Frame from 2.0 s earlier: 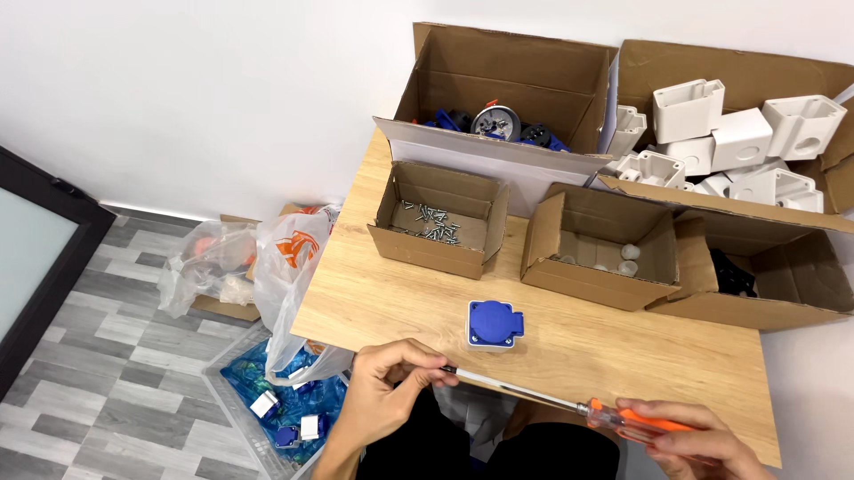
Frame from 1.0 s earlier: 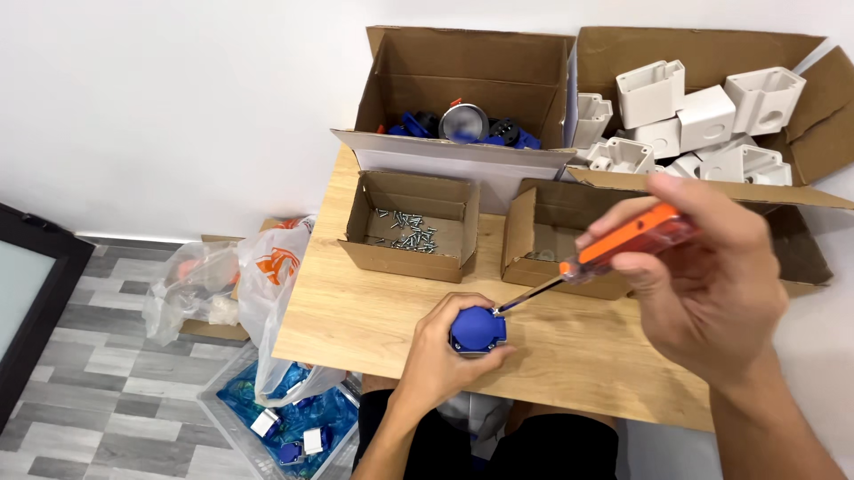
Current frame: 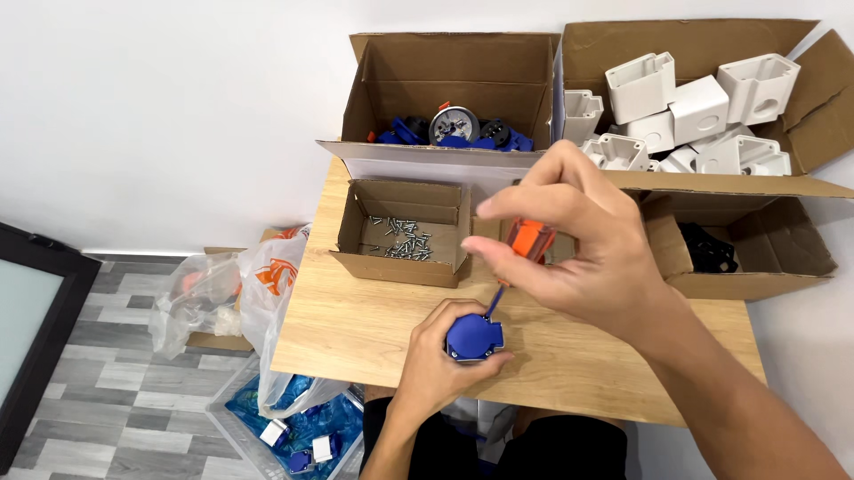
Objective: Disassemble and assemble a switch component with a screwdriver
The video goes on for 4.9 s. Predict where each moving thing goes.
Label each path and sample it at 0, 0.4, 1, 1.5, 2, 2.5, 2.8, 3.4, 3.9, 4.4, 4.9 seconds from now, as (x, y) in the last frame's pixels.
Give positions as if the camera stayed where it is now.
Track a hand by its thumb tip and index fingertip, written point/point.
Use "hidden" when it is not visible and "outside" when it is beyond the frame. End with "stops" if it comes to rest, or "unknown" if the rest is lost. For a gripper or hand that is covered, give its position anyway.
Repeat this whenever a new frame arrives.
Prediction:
orange-handled screwdriver: (518, 260) (508, 266) (519, 261) (502, 256) (499, 266) (501, 265) (508, 269) (502, 266) (508, 271) (506, 278) (496, 284)
right hand: (465, 247)/(486, 215) (526, 266)/(472, 195) (469, 244)/(511, 226) (470, 276)/(475, 200) (513, 264)/(464, 201) (450, 272)/(483, 226) (525, 268)/(469, 197) (492, 270)/(467, 200) (479, 278)/(475, 218) (526, 281)/(470, 213) (468, 302)/(454, 241)

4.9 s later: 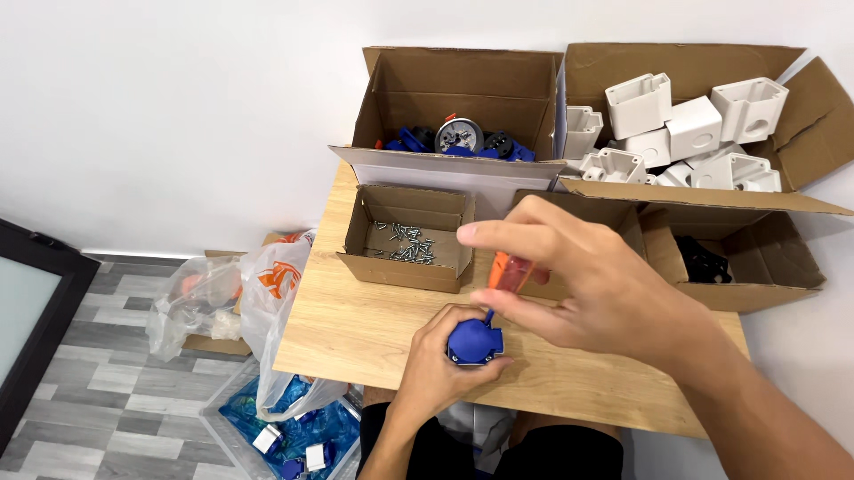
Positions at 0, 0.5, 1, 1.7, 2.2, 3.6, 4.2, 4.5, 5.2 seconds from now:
orange-handled screwdriver: (503, 283) (499, 273) (508, 266) (579, 249) (474, 186) (610, 249) (601, 319) (548, 343) (436, 377)
small metal screw: hidden hidden hidden hidden (402, 202) (437, 294) (428, 356) (436, 384) hidden
left hand: (512, 359)/(487, 316) (511, 359)/(486, 317) (515, 362)/(486, 317) (513, 348)/(474, 322) (482, 329)/(478, 312) (437, 312)/(416, 263) (437, 356)/(426, 347) (441, 380)/(433, 372) (457, 404)/(395, 333)
right hand: (475, 300)/(465, 240) (496, 288)/(462, 221) (492, 274)/(490, 213) (625, 247)/(638, 178) (476, 195)/(488, 184) (666, 244)/(654, 202) (651, 334)/(690, 277) (582, 347)/(563, 302) (435, 423)/(417, 325)

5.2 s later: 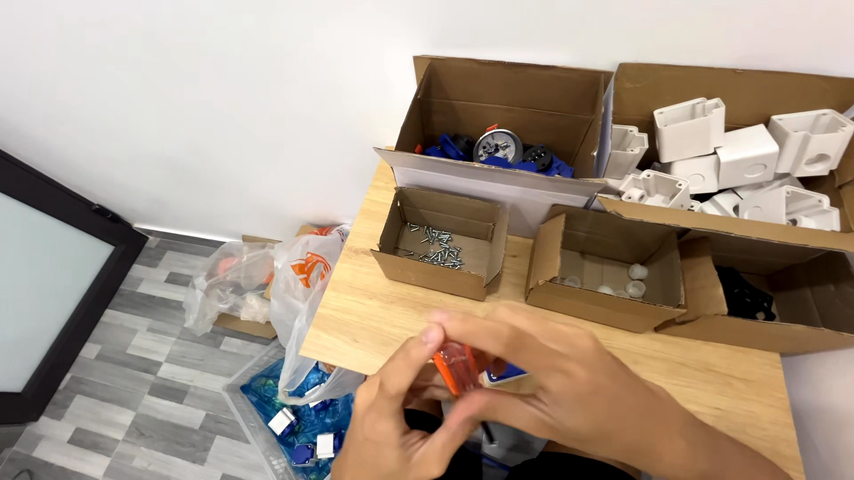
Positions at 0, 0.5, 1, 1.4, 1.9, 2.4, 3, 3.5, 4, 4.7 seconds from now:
orange-handled screwdriver: (462, 376) (374, 320) (440, 314) (484, 307) (487, 304) (490, 300) (497, 289) (497, 294) (512, 320) (527, 302)
left hand: (478, 405)/(427, 329) (416, 322)/(303, 303) (476, 331)/(408, 280) (508, 332)/(481, 268) (495, 321)/(504, 270) (495, 295)/(530, 284) (498, 283)/(530, 255) (552, 310)/(528, 233) (500, 306)/(565, 305) (552, 315)/(563, 265)
right hand: (457, 420)/(449, 324) (480, 385)/(493, 331) (495, 385)/(497, 335) (495, 385)/(502, 339) stops

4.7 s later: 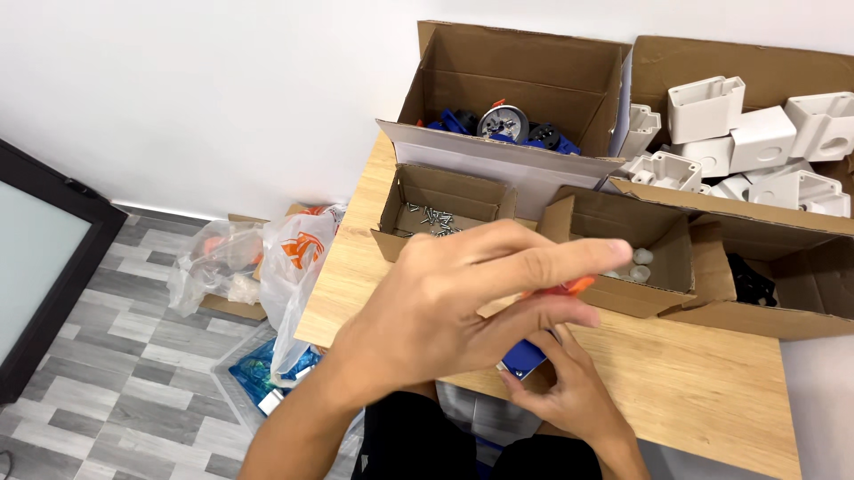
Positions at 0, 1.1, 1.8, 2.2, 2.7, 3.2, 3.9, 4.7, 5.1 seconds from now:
orange-handled screwdriver: (560, 291) (562, 281) (560, 285) (536, 307) (547, 321) (537, 316) (534, 335) (530, 324) (534, 326)
blue-lidded socket in white housing: (523, 357) (525, 354) (524, 355) (524, 355) (523, 348) stops
left hand: (585, 304)/(607, 251) (548, 269)/(621, 240) (546, 304)/(568, 243) (524, 394)/(532, 288) (537, 392)/(533, 310) (542, 386)/(519, 299) (543, 386)/(518, 307) stops
right hand: (503, 375)/(507, 327) (504, 376)/(512, 327) (627, 324)/(613, 228) (577, 299)/(575, 258) (521, 306)/(553, 270) (537, 330)/(543, 264) (565, 344)/(509, 293) (546, 333)/(503, 271) (496, 341)/(514, 275)

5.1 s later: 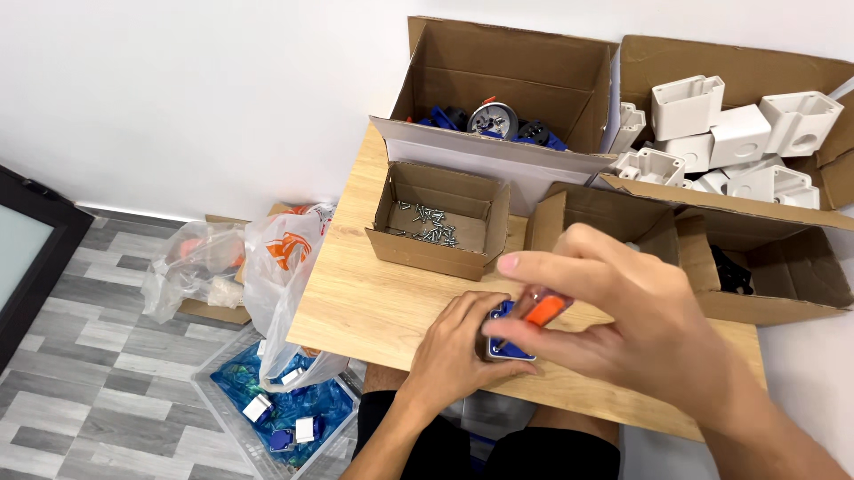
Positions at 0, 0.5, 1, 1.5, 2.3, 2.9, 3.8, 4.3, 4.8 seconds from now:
orange-handled screwdriver: (531, 315) (522, 318) (537, 312) (525, 318) (556, 332) (729, 391) hidden hidden (595, 324)
blue-lidded socket in white housing: (508, 335) (509, 334) (510, 334) (510, 335) (498, 337) (488, 364) (170, 434) (271, 440) (271, 437)
left hand: (535, 373)/(505, 299) (533, 373)/(504, 296) (536, 373)/(504, 299) (534, 372)/(502, 297) (522, 337)/(480, 306) (525, 380)/(481, 321) (142, 446)/(190, 401) (262, 436)/(279, 453) (335, 422)/(336, 424)
right hand: (493, 331)/(511, 265) (537, 335)/(490, 264) (492, 311)/(523, 258) (546, 330)/(503, 263) (514, 316)/(547, 286) (803, 394)/outside (590, 272)/(582, 274) unknown

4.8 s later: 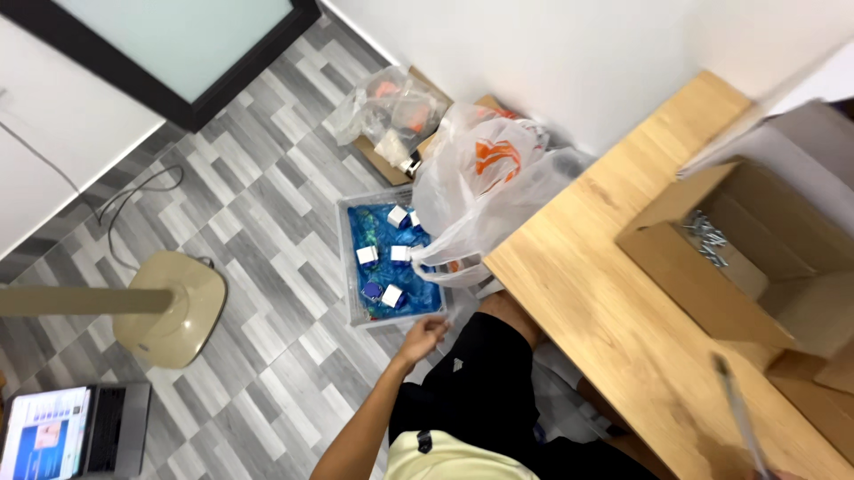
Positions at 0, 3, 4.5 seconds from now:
orange-handled screwdriver: (742, 420) (783, 411) (783, 411)
blue socket insert with black terminal block: hidden (812, 448) (768, 472)
left hand: (447, 321)/(442, 320) (735, 413)/(716, 409) outside/(773, 440)
right hand: (767, 432)/(766, 444) outside/(838, 423) outside

